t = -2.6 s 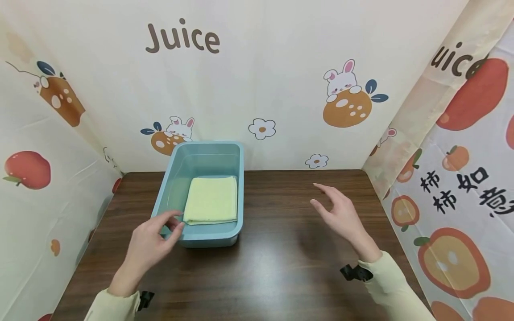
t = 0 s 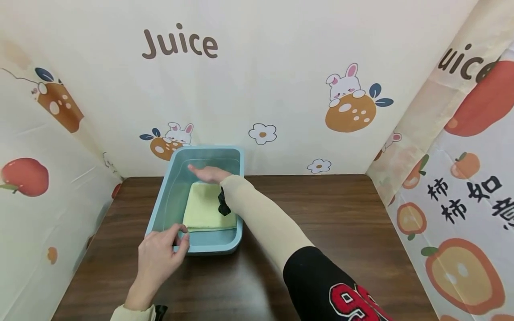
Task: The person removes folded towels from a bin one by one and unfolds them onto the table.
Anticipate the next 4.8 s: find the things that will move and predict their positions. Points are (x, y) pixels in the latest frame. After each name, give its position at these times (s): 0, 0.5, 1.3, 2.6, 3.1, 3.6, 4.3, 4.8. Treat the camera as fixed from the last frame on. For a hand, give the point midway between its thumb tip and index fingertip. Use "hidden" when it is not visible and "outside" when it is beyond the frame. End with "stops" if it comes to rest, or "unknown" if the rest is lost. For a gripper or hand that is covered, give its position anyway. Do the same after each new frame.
pale yellow towel: (209, 206) (209, 206) (208, 220) (209, 222) (203, 218) (198, 209) (196, 180) (232, 159)
right hand: (192, 171) (196, 173) (196, 184) (199, 206) (185, 202) (178, 193) (186, 155) (226, 127)

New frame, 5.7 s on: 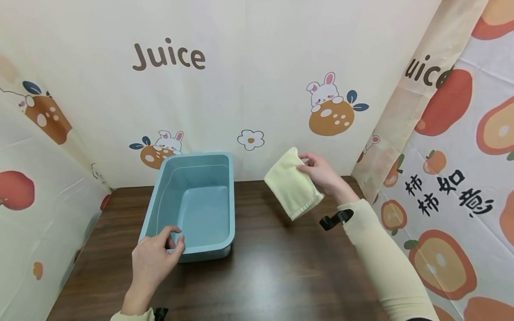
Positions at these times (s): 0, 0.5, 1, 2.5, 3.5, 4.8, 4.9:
pale yellow towel: (293, 185) (289, 204) (295, 221) (297, 222) (297, 228) (300, 262) (301, 261)
left hand: (178, 237) (181, 233) (201, 225) (269, 225) (274, 239) (277, 281) (278, 276)
right hand: (297, 162) (300, 184) (313, 205) (333, 220) (322, 242) (333, 274) (334, 270)

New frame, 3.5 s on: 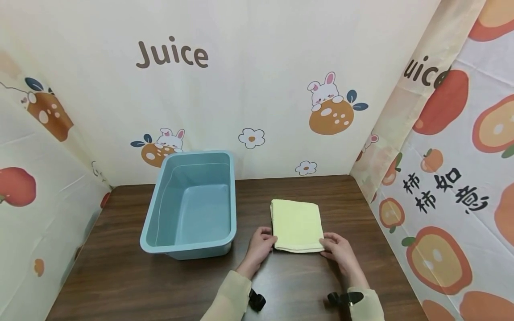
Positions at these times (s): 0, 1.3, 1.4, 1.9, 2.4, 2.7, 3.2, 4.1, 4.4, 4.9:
pale yellow towel: (297, 226) (300, 259) (301, 258) (302, 250) (297, 234) (297, 232) (297, 232) (295, 232) (296, 233) (310, 234)
left hand: (275, 236) (278, 278) (278, 272) (275, 226) (271, 200) (279, 206) (296, 228) (305, 229) (302, 228) (282, 225)
right hand: (322, 239) (333, 271) (333, 266) (327, 222) (322, 192) (328, 201) (325, 227) (306, 233) (315, 233) (342, 232)

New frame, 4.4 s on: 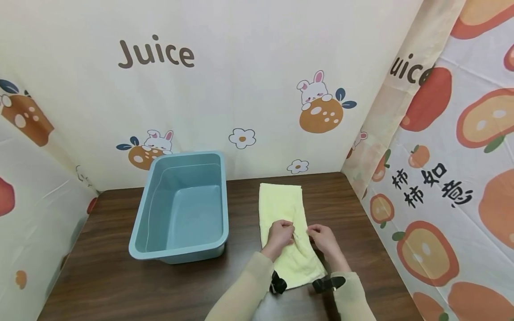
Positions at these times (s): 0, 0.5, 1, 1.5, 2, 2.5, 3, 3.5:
pale yellow towel: (288, 232) (303, 233) (307, 233) (305, 234) stops
left hand: (294, 227) (274, 224) (257, 231) (280, 241) (279, 272) (279, 286) (278, 260) (277, 246)
right hand: (308, 232) (334, 229) (359, 234) (340, 225) (325, 219) (325, 218) (325, 221) (330, 222)

